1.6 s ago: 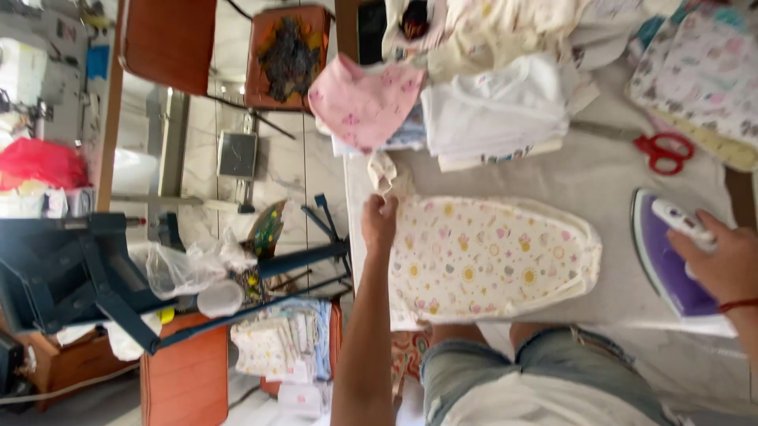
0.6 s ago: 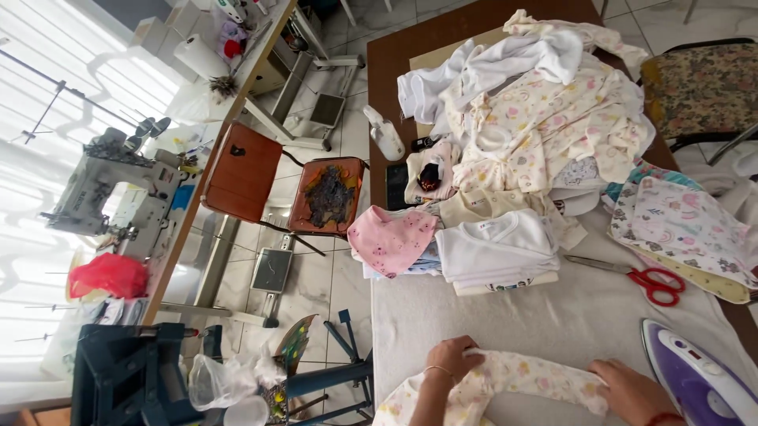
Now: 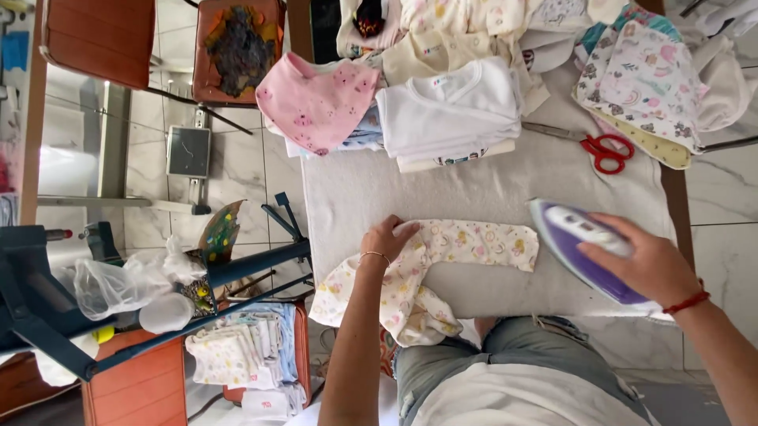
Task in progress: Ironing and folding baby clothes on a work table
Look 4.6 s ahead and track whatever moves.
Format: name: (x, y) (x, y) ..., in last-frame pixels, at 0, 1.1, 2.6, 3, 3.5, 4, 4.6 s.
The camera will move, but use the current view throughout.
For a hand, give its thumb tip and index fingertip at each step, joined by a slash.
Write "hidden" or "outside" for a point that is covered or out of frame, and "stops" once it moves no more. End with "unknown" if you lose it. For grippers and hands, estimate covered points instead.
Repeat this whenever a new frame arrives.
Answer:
purple and white iron: (589, 251) (431, 227) (569, 224) (569, 224) (569, 224) (623, 243) (374, 219)
cream patterned long-sleeve onesie: (403, 278) (391, 285) (441, 303) (491, 277) (472, 244) (473, 246) (454, 262)
left hand: (416, 224)/(400, 229) (404, 212)/(392, 219) (450, 297)/(437, 265) (383, 262)/(378, 269) (334, 218)/(318, 214) (337, 215)/(335, 220) (334, 225)/(326, 203)
right hand: (581, 248)/(586, 219) (419, 229)/(428, 202) (477, 281)/(475, 256) (569, 263)/(589, 242) (618, 210)/(630, 192) (638, 224)/(660, 206) (404, 218)/(398, 189)

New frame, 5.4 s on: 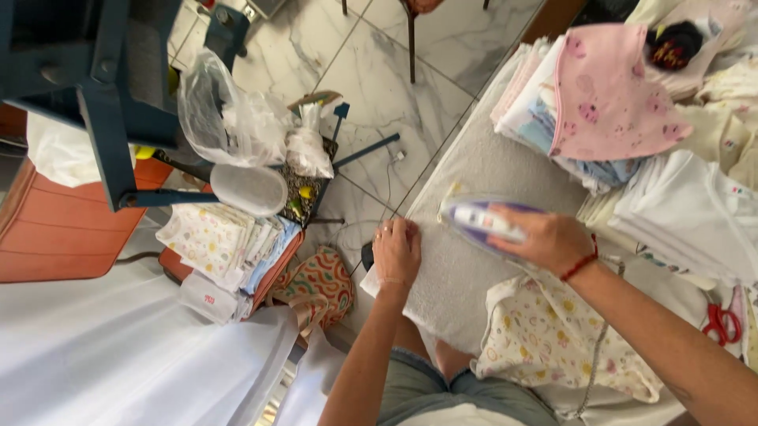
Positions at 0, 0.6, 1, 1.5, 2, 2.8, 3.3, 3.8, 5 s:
purple and white iron: (488, 225) (493, 225) (517, 216) (524, 195) (662, 380) (690, 418) stops
cream patterned long-sleeve onesie: (557, 337) (557, 337) (557, 337) (557, 337) (557, 337) outside (683, 409) (691, 336) (576, 313)
left hand: (416, 233)/(410, 231) (416, 233)/(410, 235) (417, 233)/(408, 236) (420, 234)/(413, 236) (508, 288)/(503, 280) outside (639, 419)/(632, 389) (692, 403)/(720, 420) (540, 335)/(535, 332)
right hand: (495, 231)/(495, 202) (497, 238)/(494, 207) (515, 228)/(521, 197) (521, 193)/(537, 166) (678, 382)/(694, 353) outside outside/(752, 392) outside (618, 397)/(615, 375)

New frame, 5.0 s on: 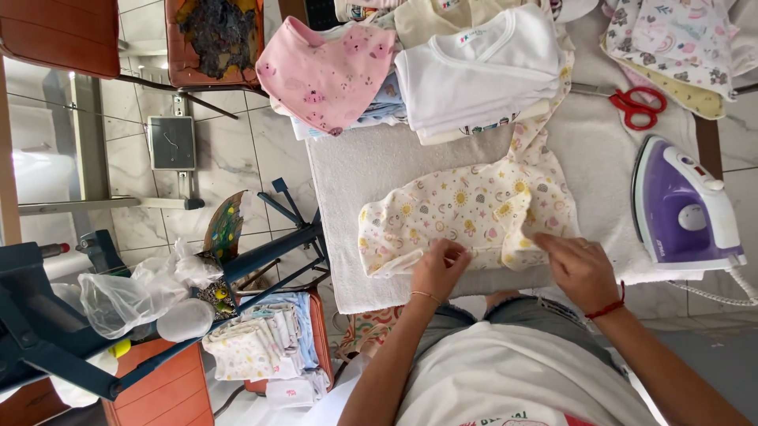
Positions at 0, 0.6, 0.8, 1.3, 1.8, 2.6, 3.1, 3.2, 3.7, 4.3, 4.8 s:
cream patterned long-sleeve onesie: (474, 215) (472, 217) (477, 210) (483, 214) (485, 207) (478, 218) (479, 207) (478, 207) (472, 212) (485, 219) (491, 233)
left hand: (463, 253)/(462, 253) (521, 215)/(510, 186) (455, 238)/(477, 227) (477, 225)/(479, 215) (473, 233)/(480, 231) (433, 267)/(438, 268) (452, 238)/(435, 232) (446, 232)/(436, 231) (448, 266)/(445, 231) (421, 196)/(403, 181) (396, 227)/(411, 223)
right hand: (559, 252)/(540, 238) (568, 250)/(574, 240) (567, 251)/(569, 243) (558, 254)/(562, 252) (574, 249)/(574, 246) (565, 257)/(558, 252) (495, 255)/(480, 236) (495, 255)/(482, 234) (532, 269)/(533, 237) (537, 149)/(543, 147) (575, 220)/(573, 209)

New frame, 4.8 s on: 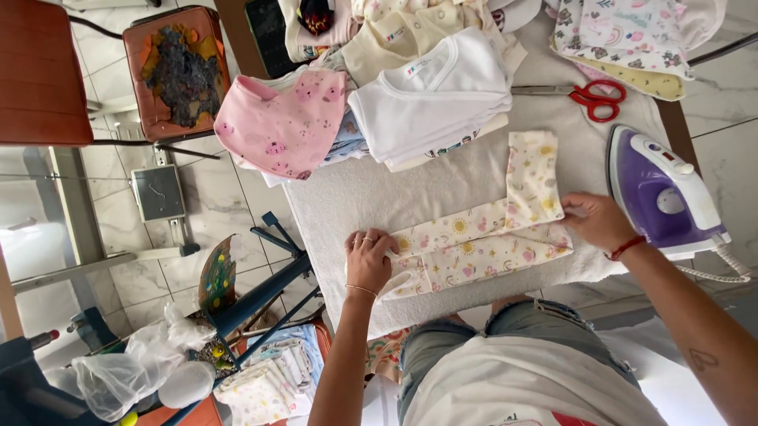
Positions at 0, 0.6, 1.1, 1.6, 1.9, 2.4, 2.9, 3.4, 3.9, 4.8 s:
purple and white iron: (661, 192) (661, 192) (661, 192) (661, 192) (651, 195) (446, 261) (480, 244) (505, 240) (456, 268) (506, 276)
cream patterned long-sleeve onesie: (474, 246) (456, 247) (465, 247) (459, 249) (459, 249) (459, 249) (459, 249) (459, 249) (440, 255) (455, 241)
left hand: (379, 257)/(393, 251) (535, 193)/(526, 197) (428, 252)/(405, 246) (455, 251)/(447, 229) (442, 257)/(418, 227) (369, 269)/(367, 248) (362, 273)/(363, 254) (368, 272)/(368, 249) (346, 261)/(346, 264) (409, 273)/(412, 267)
right hand: (553, 222)/(549, 211) (539, 245)/(533, 230) (524, 224)/(521, 215) (537, 195)/(535, 186) (654, 191)/(697, 167) (448, 277)/(437, 245) (468, 251)/(478, 218) (490, 240)/(511, 212) (467, 286)/(453, 254) (504, 300)/(484, 269)

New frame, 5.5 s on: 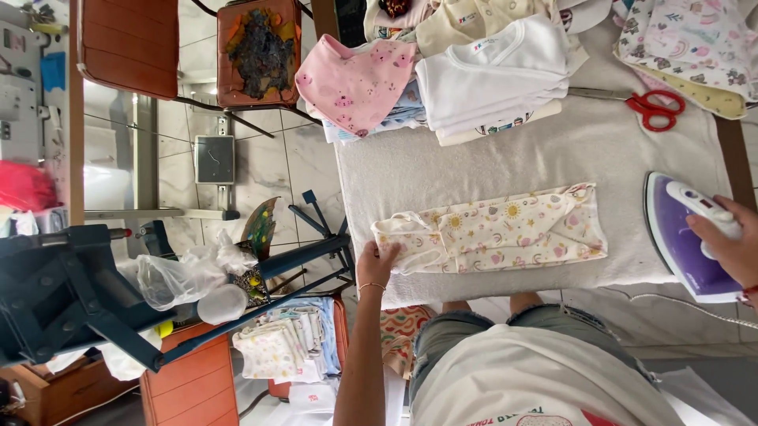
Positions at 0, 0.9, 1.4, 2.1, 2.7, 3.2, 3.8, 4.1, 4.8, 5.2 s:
purple and white iron: (693, 237) (692, 219) stops
cream patterned long-sleeve onesie: (491, 232) (543, 225) (541, 226) (543, 221) (543, 221) (543, 219) (538, 219) (539, 205) (533, 224) (424, 253)
left hand: (393, 243)/(386, 248) (513, 245)/(514, 225) (534, 232)/(514, 195) (532, 228)/(503, 194) (533, 232)/(504, 195) (533, 231)/(505, 194) (538, 234)/(510, 192) (539, 231)/(530, 196) (506, 248)/(486, 246) (469, 313)/(462, 318)
right hand: (691, 219)/(712, 197) (580, 201)/(573, 201) (568, 198)/(581, 190) (573, 175)/(577, 176) (587, 215)/(607, 219) (571, 253)/(582, 250) (592, 253)/(596, 251) (518, 217)/(512, 198) (541, 250)/(554, 223) (470, 268)/(455, 231)

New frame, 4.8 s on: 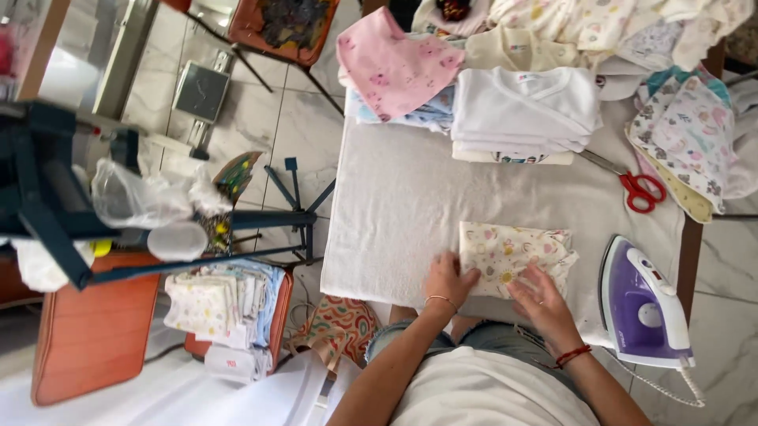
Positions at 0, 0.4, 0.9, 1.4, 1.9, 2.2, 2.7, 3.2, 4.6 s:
cream patterned long-sleeve onesie: (512, 258) (417, 251) (246, 361) (83, 353) (144, 327) (132, 328) (153, 327) hidden hidden
cream patterned garment with ties: hidden hidden hidden hidden hidden hidden (540, 1) (540, 1) (586, 317)
left hand: (478, 273)/(460, 265) (441, 322)/(432, 324) (228, 347)/(249, 334) (106, 354)/(118, 352) (185, 328)/(168, 334) (198, 332)/(181, 339) (321, 311)/(325, 296) (474, 286)/(480, 276) (600, 227)/(576, 247)
right hand: (514, 284)/(530, 263) (454, 279)/(448, 240) (279, 361)/(281, 326) (148, 339)/(162, 320) (215, 310)/(225, 305) (258, 312)/(263, 310) (341, 298)/(338, 294) (596, 88)/(587, 108) (685, 391)/(686, 389)

